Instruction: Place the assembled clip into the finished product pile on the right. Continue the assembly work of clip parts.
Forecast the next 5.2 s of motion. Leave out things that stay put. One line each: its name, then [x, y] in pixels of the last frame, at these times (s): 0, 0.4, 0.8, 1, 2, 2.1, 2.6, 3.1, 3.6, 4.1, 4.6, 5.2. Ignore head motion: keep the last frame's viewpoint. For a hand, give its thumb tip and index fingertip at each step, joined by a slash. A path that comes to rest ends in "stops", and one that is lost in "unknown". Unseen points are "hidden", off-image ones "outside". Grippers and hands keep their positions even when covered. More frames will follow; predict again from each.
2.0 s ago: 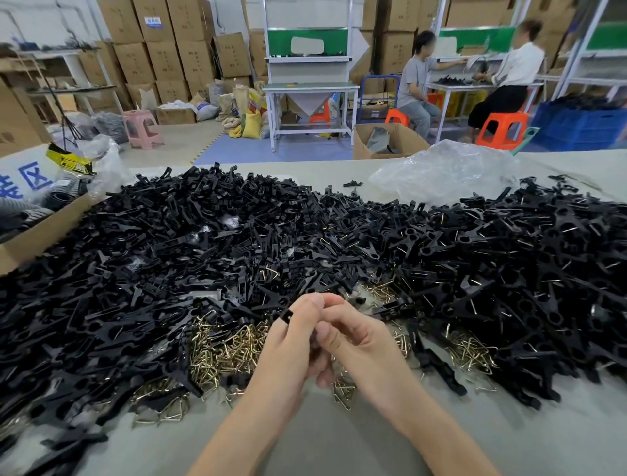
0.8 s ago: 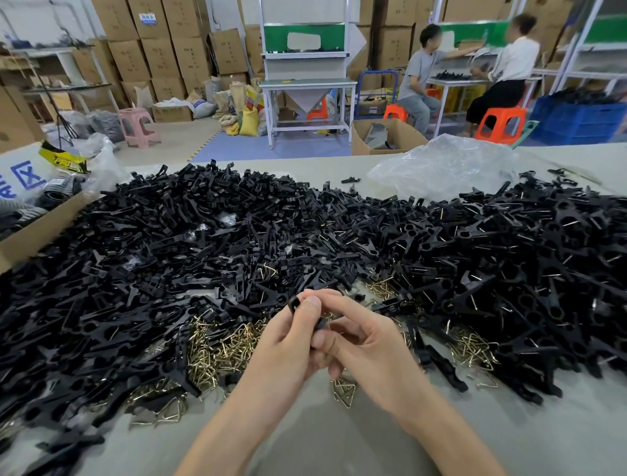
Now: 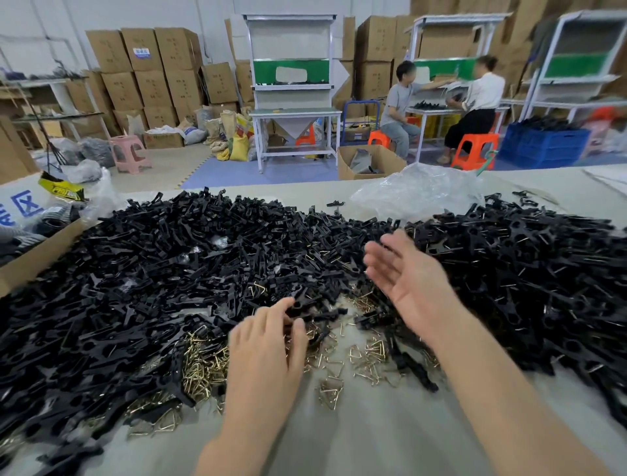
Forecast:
black plastic clip half: hidden hidden [315, 338] [318, 347] [325, 316] [327, 313] [322, 309] [321, 309] [316, 314] [316, 314] [317, 308] [345, 291]
black plastic clip half: hidden hidden [258, 315] [250, 309] [286, 297] [291, 301] [303, 306] [302, 310] [302, 316] [305, 318] [312, 309] [341, 292]
left hand: [302, 321]/[293, 301] [272, 327]/[261, 313] [262, 323]/[260, 312] [250, 315]/[251, 302] [285, 307]/[289, 282] [293, 310]/[299, 291] [303, 311]/[311, 293] [309, 315]/[316, 308] [301, 308]/[312, 296] [305, 311]/[316, 300] [308, 319]/[309, 306] [313, 357]/[308, 344]
right hand: [393, 232]/[377, 239] [309, 325]/[300, 309] [301, 344]/[299, 317] [302, 355]/[296, 331] [311, 323]/[313, 309] [314, 321]/[316, 305] [322, 315]/[316, 290] [317, 324]/[308, 298] [315, 325]/[309, 300] [318, 324]/[311, 299] [315, 318]/[308, 308] [343, 297]/[337, 282]

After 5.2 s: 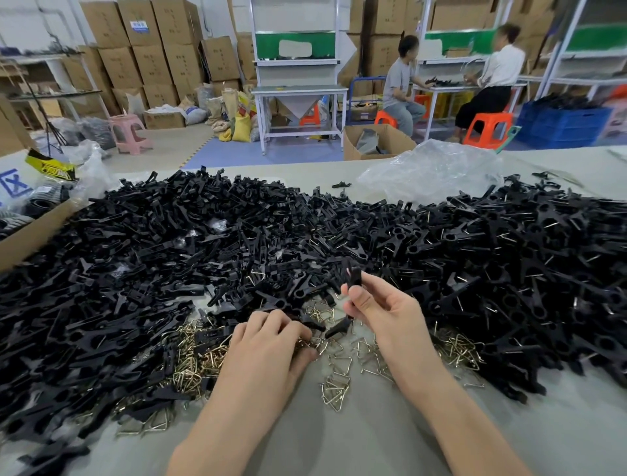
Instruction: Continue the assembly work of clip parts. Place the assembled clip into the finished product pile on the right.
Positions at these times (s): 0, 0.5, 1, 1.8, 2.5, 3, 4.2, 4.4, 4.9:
black plastic clip half: [354, 281] [332, 296] [328, 307] [312, 329] [299, 332] [303, 339] hidden hidden hidden
black plastic clip half: [350, 282] [328, 298] [324, 308] [306, 323] [293, 331] [293, 329] hidden hidden hidden
handful of black clip parts: hidden hidden hidden hidden hidden hidden hidden [237, 254] [263, 261]
left hand: [317, 352]/[312, 337] [293, 305]/[301, 310] [299, 304]/[305, 311] [319, 330]/[324, 327] [324, 333]/[341, 342] [325, 320]/[335, 336] [283, 280]/[265, 335] [252, 230]/[250, 239] [287, 255]/[241, 230]
right hand: [352, 288]/[345, 271] [328, 313]/[325, 279] [325, 321]/[316, 290] [319, 336]/[301, 306] [303, 346]/[291, 323] [301, 342]/[294, 300] [339, 279]/[329, 261] [350, 272]/[342, 256] [354, 267]/[345, 254]

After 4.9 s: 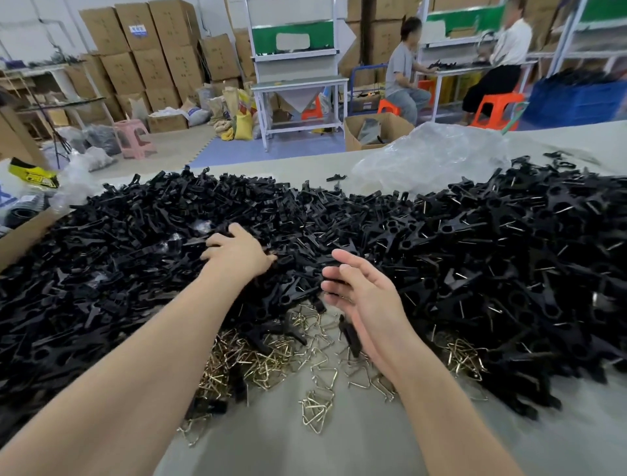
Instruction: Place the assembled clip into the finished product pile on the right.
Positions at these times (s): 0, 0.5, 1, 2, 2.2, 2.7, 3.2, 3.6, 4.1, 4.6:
handful of black clip parts: [250, 263] [264, 261] [210, 222] hidden hidden hidden hidden hidden hidden hidden
black plastic clip half: hidden hidden hidden [270, 351] [269, 345] [313, 294] [290, 302] [282, 310] [272, 323] [257, 326]
black plastic clip half: hidden hidden hidden [149, 300] [151, 298] [261, 310] [259, 307] [263, 319] [264, 329] [249, 322]
left hand: [274, 255]/[224, 231] [269, 269]/[264, 254] [220, 225]/[220, 194] [117, 296]/[150, 294] [150, 303]/[168, 281] [261, 330]/[272, 283] [258, 318]/[263, 285] [260, 318]/[278, 304] [248, 312]/[272, 300] [242, 314]/[250, 291]
right hand: [340, 267]/[329, 253] [337, 273]/[324, 259] [336, 276]/[322, 262] [250, 361]/[253, 315] [259, 346]/[253, 318] [328, 270]/[304, 288] [284, 311]/[275, 291] [284, 313]/[268, 290] [275, 320]/[260, 295] [263, 334]/[248, 309]

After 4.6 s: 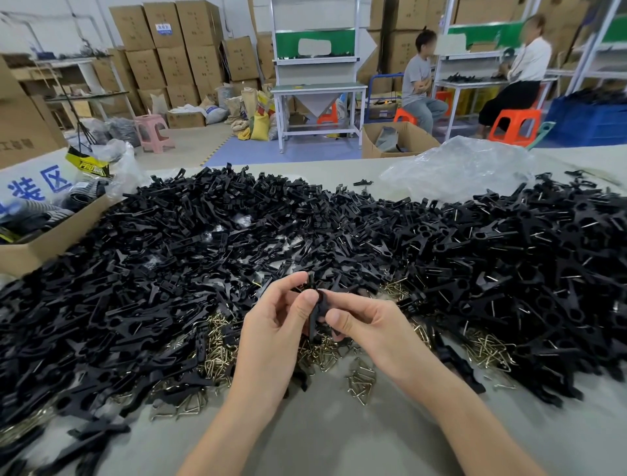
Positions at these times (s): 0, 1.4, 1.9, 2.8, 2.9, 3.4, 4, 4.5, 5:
black plastic clip half: [319, 306] [356, 281] [362, 278] [348, 281] [341, 284] [334, 290] [340, 283] [344, 281] [337, 292]
black plastic clip half: [312, 302] [351, 275] [357, 272] [343, 274] [338, 277] [329, 283] [335, 276] [339, 274] [331, 286]
brass wire spring: hidden hidden hidden [313, 304] [312, 306] [308, 303] [317, 295] [324, 289] [316, 294]
left hand: [309, 295]/[311, 277] [329, 315]/[332, 309] [316, 329]/[316, 324] [302, 307]/[325, 288] [301, 301]/[319, 280] [299, 297]/[313, 272] [316, 299]/[312, 278] [326, 297]/[336, 305] [312, 298]/[322, 314]
right hand: [325, 313]/[312, 291] [365, 280]/[359, 264] [369, 276]/[365, 263] [360, 281]/[356, 265] [352, 287]/[348, 269] [343, 293]/[333, 274] [348, 287]/[334, 269] [356, 280]/[339, 268] [343, 299]/[329, 278]

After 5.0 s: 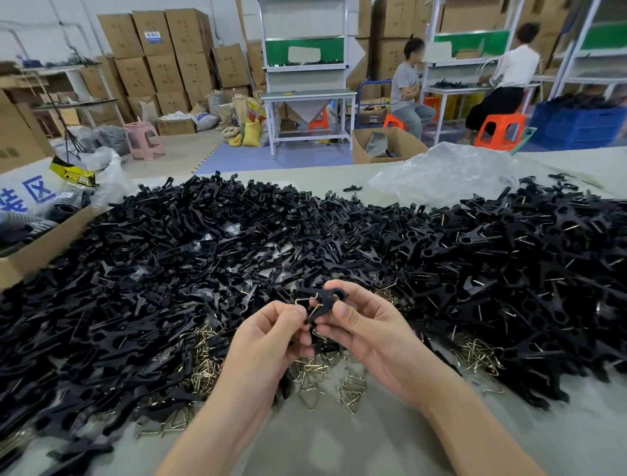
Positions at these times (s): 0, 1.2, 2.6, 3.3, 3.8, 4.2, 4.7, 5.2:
black plastic clip half: [324, 300] [322, 307] [301, 335] [310, 314] [307, 333] [301, 330] [304, 321] hidden
black plastic clip half: [318, 294] [315, 301] hidden [302, 312] [292, 318] [285, 323] [288, 314] hidden
left hand: [300, 307]/[310, 323] [314, 317]/[318, 330] [279, 309]/[330, 371] [279, 315]/[339, 353] [297, 311]/[316, 383] [310, 318]/[319, 370] [308, 312]/[326, 355] [306, 313]/[311, 314]
right hand: [330, 308]/[316, 286] [330, 311]/[314, 295] [296, 338]/[275, 317] [303, 320]/[294, 318] [299, 333]/[287, 322] [298, 331]/[276, 314] [295, 330]/[279, 313] [402, 258]/[387, 250]

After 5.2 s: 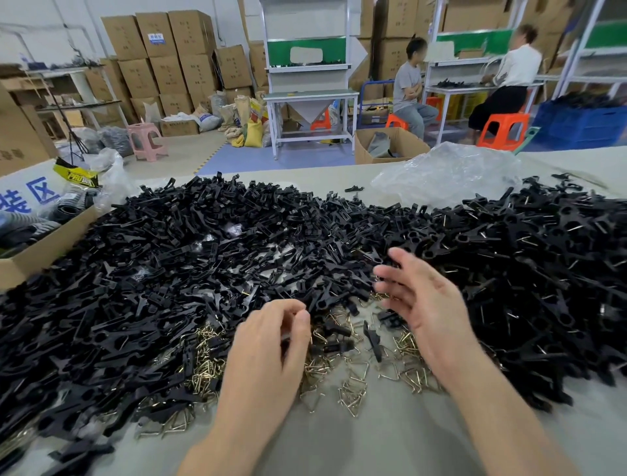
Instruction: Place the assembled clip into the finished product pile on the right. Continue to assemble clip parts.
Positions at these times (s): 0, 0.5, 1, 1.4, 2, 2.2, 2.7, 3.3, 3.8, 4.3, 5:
black plastic clip half: hidden [335, 327] [344, 300] [338, 305] [320, 295] [320, 294] [319, 298] [328, 316] [366, 282] [323, 301] [314, 309]
black plastic clip half: hidden [272, 325] [253, 306] [245, 304] [310, 297] [307, 296] [312, 300] [321, 319] [363, 283] [316, 294] [306, 300]
left hand: [306, 314]/[312, 315] [285, 334]/[272, 324] [262, 302]/[263, 308] [256, 288]/[272, 281] [307, 316]/[307, 287] [305, 315]/[304, 289] [313, 319]/[312, 294] [315, 322]/[322, 301] [329, 373]/[323, 364] [283, 304]/[295, 289] [289, 306]/[291, 283]
right hand: [403, 259]/[388, 251] [323, 324]/[322, 307] [338, 303]/[331, 294] [322, 318]/[332, 302] [321, 315]/[321, 280] [323, 313]/[321, 279] [319, 313]/[318, 283] [327, 315]/[314, 295] [364, 277]/[363, 261] [335, 306]/[333, 284] [327, 315]/[324, 291]

